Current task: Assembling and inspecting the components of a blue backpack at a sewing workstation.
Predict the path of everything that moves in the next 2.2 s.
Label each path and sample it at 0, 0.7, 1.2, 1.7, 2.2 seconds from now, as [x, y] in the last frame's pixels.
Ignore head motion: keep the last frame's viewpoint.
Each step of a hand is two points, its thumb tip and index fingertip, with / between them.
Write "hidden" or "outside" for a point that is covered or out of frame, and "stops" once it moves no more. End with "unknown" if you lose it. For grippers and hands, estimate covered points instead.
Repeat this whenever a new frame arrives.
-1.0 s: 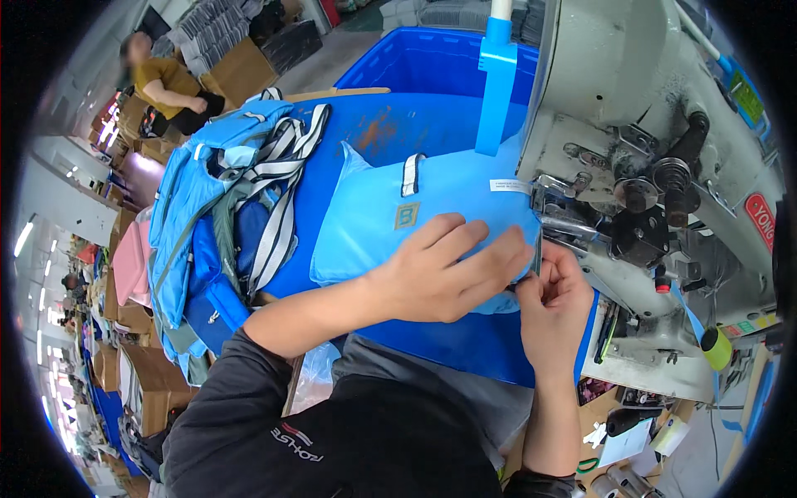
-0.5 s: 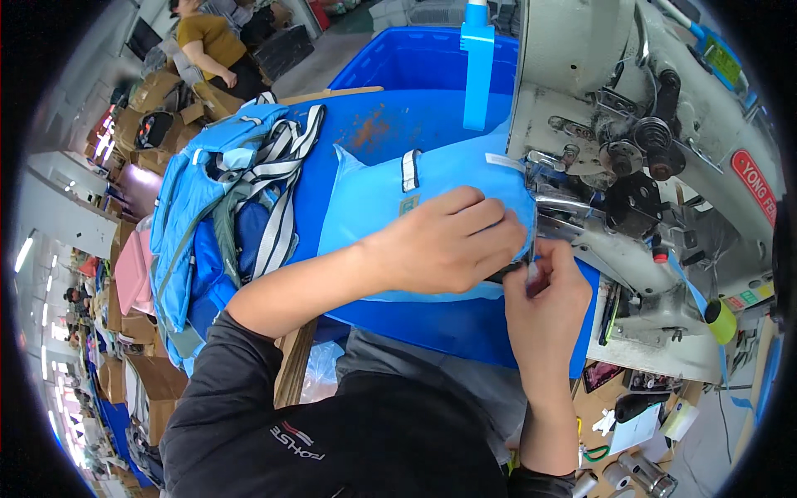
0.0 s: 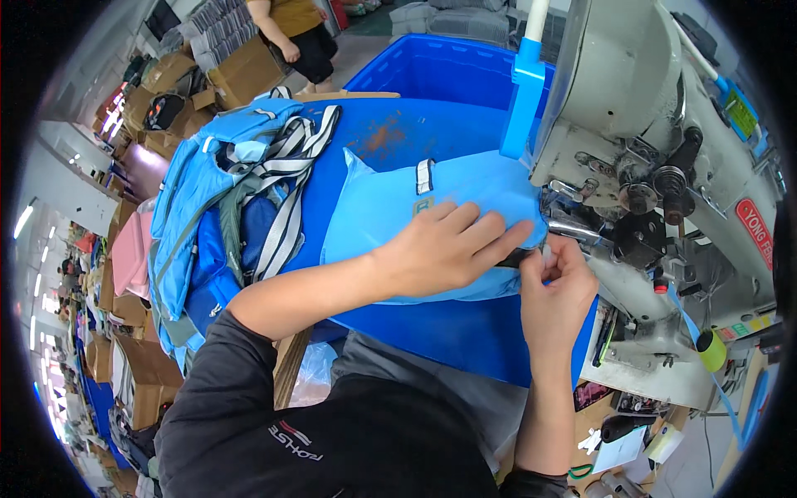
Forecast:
light blue backpack with white label: [438, 224] [434, 223] [436, 219] [427, 234] [427, 251]
left hand: [481, 249]/[515, 224] [458, 251]/[484, 219] [482, 241]/[524, 220] [496, 256]/[534, 232] [505, 274]/[530, 228]

